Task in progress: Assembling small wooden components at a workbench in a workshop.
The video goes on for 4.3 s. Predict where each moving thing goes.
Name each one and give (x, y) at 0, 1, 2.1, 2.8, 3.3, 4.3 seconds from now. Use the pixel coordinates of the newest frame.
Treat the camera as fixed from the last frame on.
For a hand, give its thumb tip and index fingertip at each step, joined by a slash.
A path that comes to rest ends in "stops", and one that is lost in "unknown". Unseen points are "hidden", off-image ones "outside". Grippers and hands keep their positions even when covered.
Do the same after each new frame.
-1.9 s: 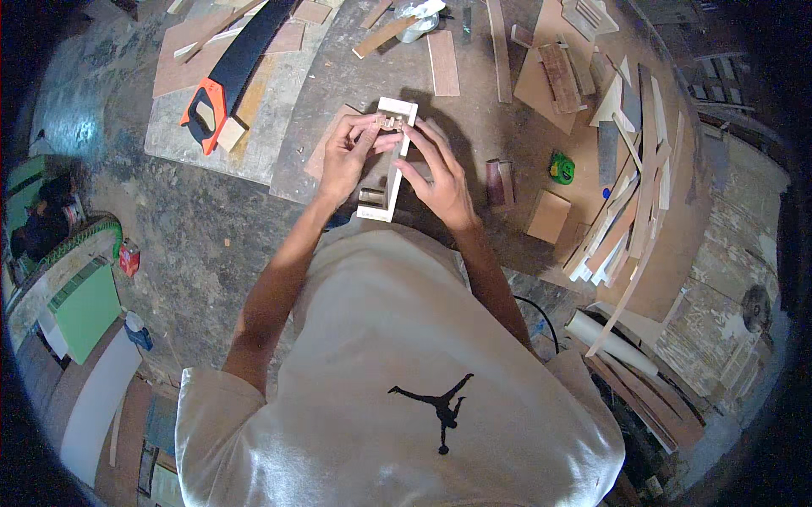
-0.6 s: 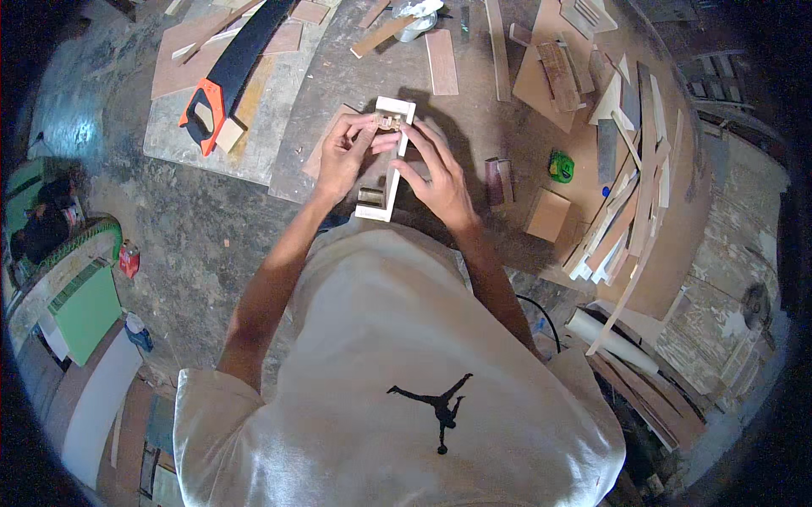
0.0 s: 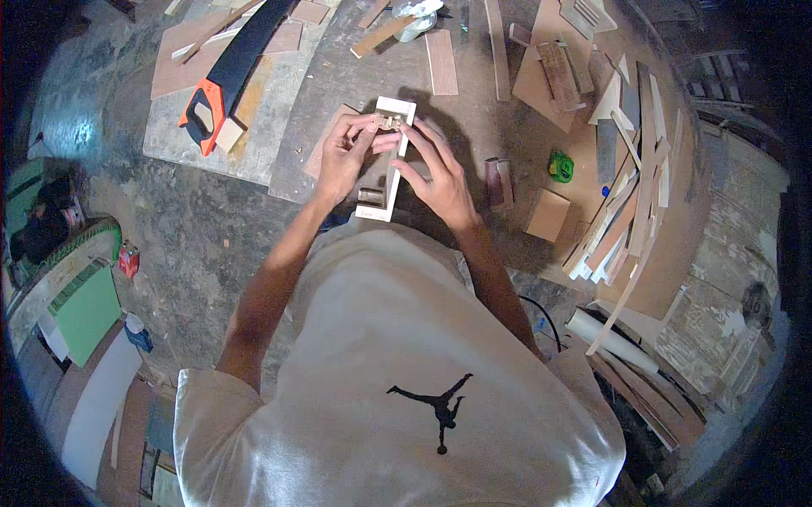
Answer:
left hand: (371, 128)/(377, 119) (372, 128)/(378, 120) (372, 130)/(375, 114) (373, 129)/(375, 115) (372, 130)/(374, 115) (383, 149)/(384, 133)
right hand: (396, 166)/(407, 127) (397, 165)/(411, 126) (395, 165)/(416, 126) (395, 165)/(409, 128) (397, 165)/(415, 132) (408, 162)/(427, 130)

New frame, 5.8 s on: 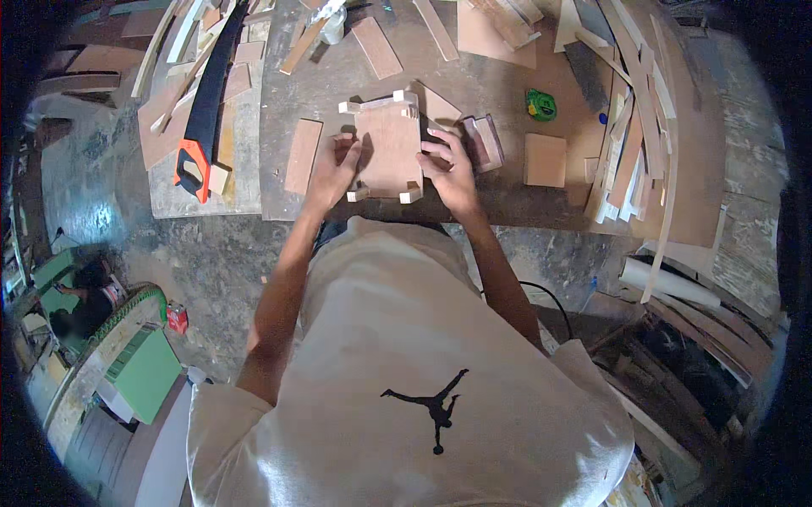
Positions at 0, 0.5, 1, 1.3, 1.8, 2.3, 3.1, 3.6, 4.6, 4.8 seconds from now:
small plywood panel assembly with corner legs: (387, 150) (371, 157) stops
thin grey metal blade: (386, 2) (386, 2) (386, 2) (386, 2) (386, 2) (386, 2) (386, 2) (404, 17) hidden hidden
left hand: (357, 143)/(351, 137) (354, 152)/(349, 158) (349, 162)/(340, 147) (351, 162)/(339, 146) (340, 158)/(331, 151) (279, 92)/(355, 73) (253, 142)/(270, 132) (233, 122)/(248, 115) (385, 140)/(380, 131) (383, 99)/(385, 93)
right hand: (418, 159)/(432, 132) (408, 165)/(419, 137) (406, 167)/(418, 142) (408, 165)/(420, 139) (417, 157)/(423, 140) (365, 188)/(337, 156) (384, 16)/outside (398, 34)/(422, 16) (370, 176)/(395, 155) (392, 178)/(404, 162)

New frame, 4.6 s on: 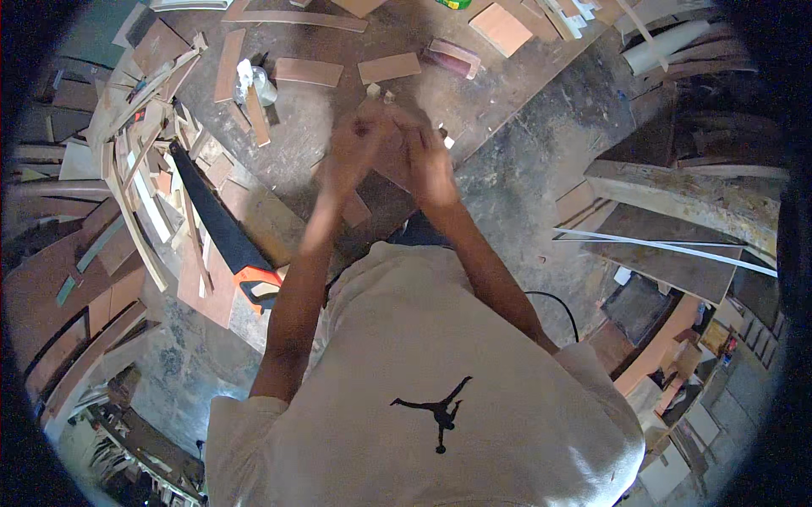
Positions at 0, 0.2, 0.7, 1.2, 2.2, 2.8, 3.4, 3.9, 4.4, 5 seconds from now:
left hand: (384, 121)/(373, 121) (348, 99)/(345, 96) (346, 119)/(344, 104) (356, 120)/(343, 104) (359, 120)/(347, 102) (388, 125)/(377, 122) (372, 126)/(365, 119) (372, 119)/(365, 106) (370, 125)/(369, 111) (373, 126)/(369, 115)
right hand: (401, 156)/(401, 123) (417, 143)/(412, 125) (397, 149)/(398, 128) (401, 147)/(399, 127) (402, 144)/(402, 124) (403, 145)/(403, 120) (445, 105)/(447, 101) (458, 102)/(469, 109) stops

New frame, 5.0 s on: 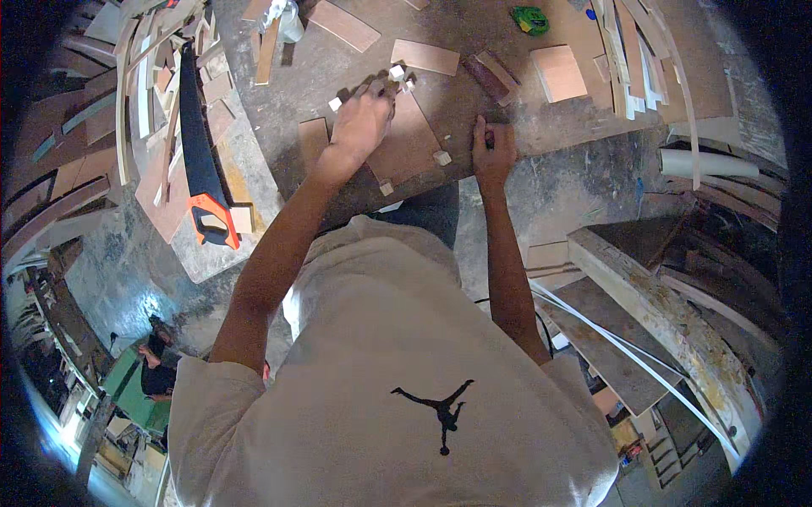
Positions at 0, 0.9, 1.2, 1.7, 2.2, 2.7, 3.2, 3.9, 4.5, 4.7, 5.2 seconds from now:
thin grey metal blade: hidden (385, 116) (376, 130) (378, 158) (306, 121) (282, 93) (279, 102) hidden hidden hidden hidden
left hand: (384, 107)/(386, 94) (383, 117)/(383, 108) (381, 127)/(382, 116) (382, 153)/(384, 146) (301, 120)/(304, 109) (268, 94)/(269, 87) (262, 132)/(267, 123) (183, 151)/(213, 102) (141, 168)/(181, 89) (133, 167)/(172, 89) (139, 143)/(175, 76)
right hand: (479, 123)/(485, 132) (480, 121)/(488, 130) (462, 115)/(468, 101) (412, 138)/(427, 110) (466, 138)/(472, 119) (421, 143)/(414, 138) (371, 139)/(368, 134) (345, 154)/(334, 153) (284, 193)/(225, 170) (270, 221)/(211, 193) (266, 207)/(202, 174)

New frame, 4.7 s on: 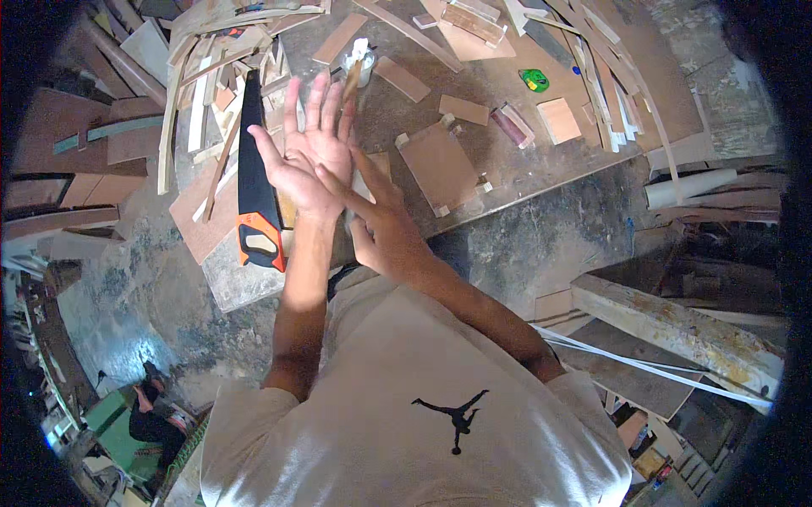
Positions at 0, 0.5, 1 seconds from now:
left hand: (246, 130)/(298, 81) (257, 112)/(309, 69) (299, 127)/(338, 96)
right hand: (363, 217)/(327, 171) (366, 200)/(325, 151) (379, 215)/(347, 184)

